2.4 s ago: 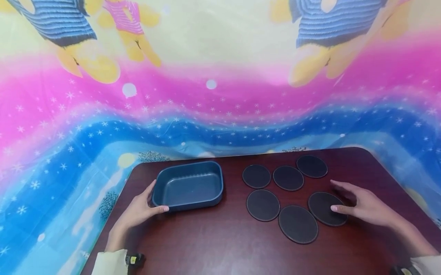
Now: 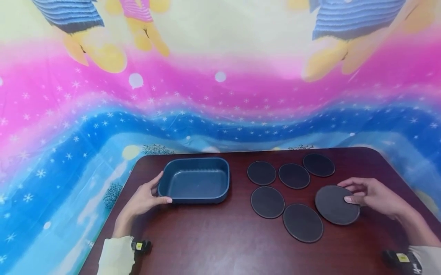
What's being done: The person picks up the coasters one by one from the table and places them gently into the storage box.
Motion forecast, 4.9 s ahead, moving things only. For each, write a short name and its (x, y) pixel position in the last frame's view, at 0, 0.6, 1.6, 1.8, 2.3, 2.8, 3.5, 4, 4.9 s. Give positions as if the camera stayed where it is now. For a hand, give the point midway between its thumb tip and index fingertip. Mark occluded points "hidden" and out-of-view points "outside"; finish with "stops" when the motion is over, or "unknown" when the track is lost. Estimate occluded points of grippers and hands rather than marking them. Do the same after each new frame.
round black coaster: (338, 205) (321, 183) (308, 178) (308, 177) (291, 178) (277, 175) (262, 174) (251, 174) (230, 173)
right hand: (345, 192) (332, 176) (321, 172) (322, 172) (304, 171) (290, 169) (273, 168) (263, 167) (242, 166)

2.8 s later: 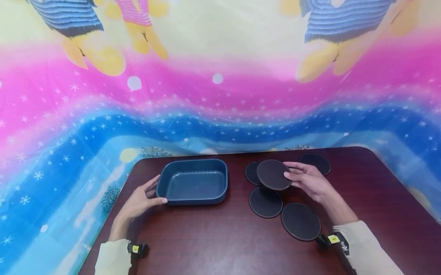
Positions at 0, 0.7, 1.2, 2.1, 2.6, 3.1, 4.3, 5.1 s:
round black coaster: (274, 175) (259, 174) (249, 174) (228, 173) (218, 175) (210, 176) (204, 182) (205, 188)
right hand: (287, 168) (271, 167) (260, 167) (240, 167) (228, 169) (220, 168) (212, 173) (215, 170)

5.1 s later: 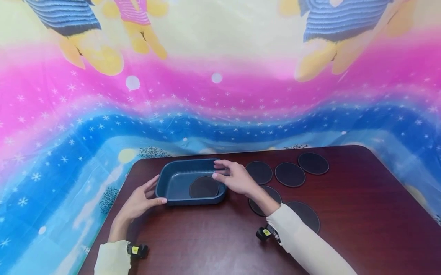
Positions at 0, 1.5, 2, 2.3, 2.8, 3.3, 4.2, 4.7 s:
round black coaster: (300, 220) (300, 220) (300, 220) (300, 220) (300, 220) (301, 221) (301, 212) (297, 203)
right hand: (215, 169) (289, 182) (302, 195) (303, 201) (301, 214) (301, 214) (305, 199) (303, 191)

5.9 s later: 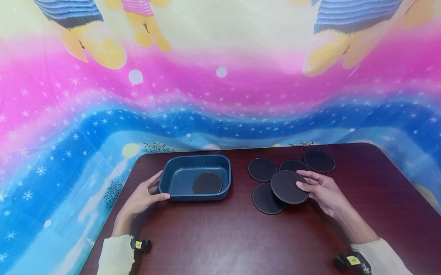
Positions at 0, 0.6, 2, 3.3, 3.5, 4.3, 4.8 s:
round black coaster: (290, 187) (288, 183) (263, 173) (246, 170) (242, 170) (230, 171) (225, 172)
right hand: (299, 177) (297, 173) (273, 163) (255, 160) (251, 161) (239, 161) (233, 162)

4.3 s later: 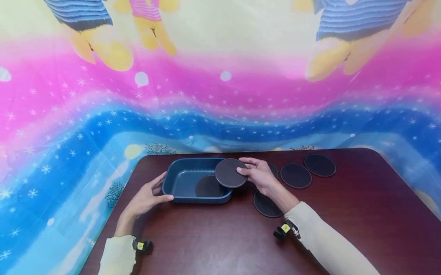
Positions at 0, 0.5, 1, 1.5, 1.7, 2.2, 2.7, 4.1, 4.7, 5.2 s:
round black coaster: (232, 173) (226, 174) (220, 173) (216, 174) (214, 175) (211, 178) (211, 180) (214, 185) stops
right hand: (241, 164) (235, 165) (228, 164) (224, 164) (222, 165) (218, 168) (217, 169) (248, 169) (271, 178) (277, 187)

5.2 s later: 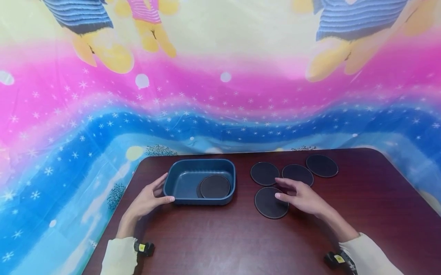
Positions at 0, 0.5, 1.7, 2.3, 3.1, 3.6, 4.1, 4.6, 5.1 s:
round black coaster: (271, 202) (271, 202) (275, 200) (273, 194) (273, 186) (275, 184) (275, 179) (267, 178) (259, 176)
right hand: (278, 188) (276, 195) (280, 192) (282, 185) (285, 179) (287, 176) (288, 173) (280, 171) (272, 170)

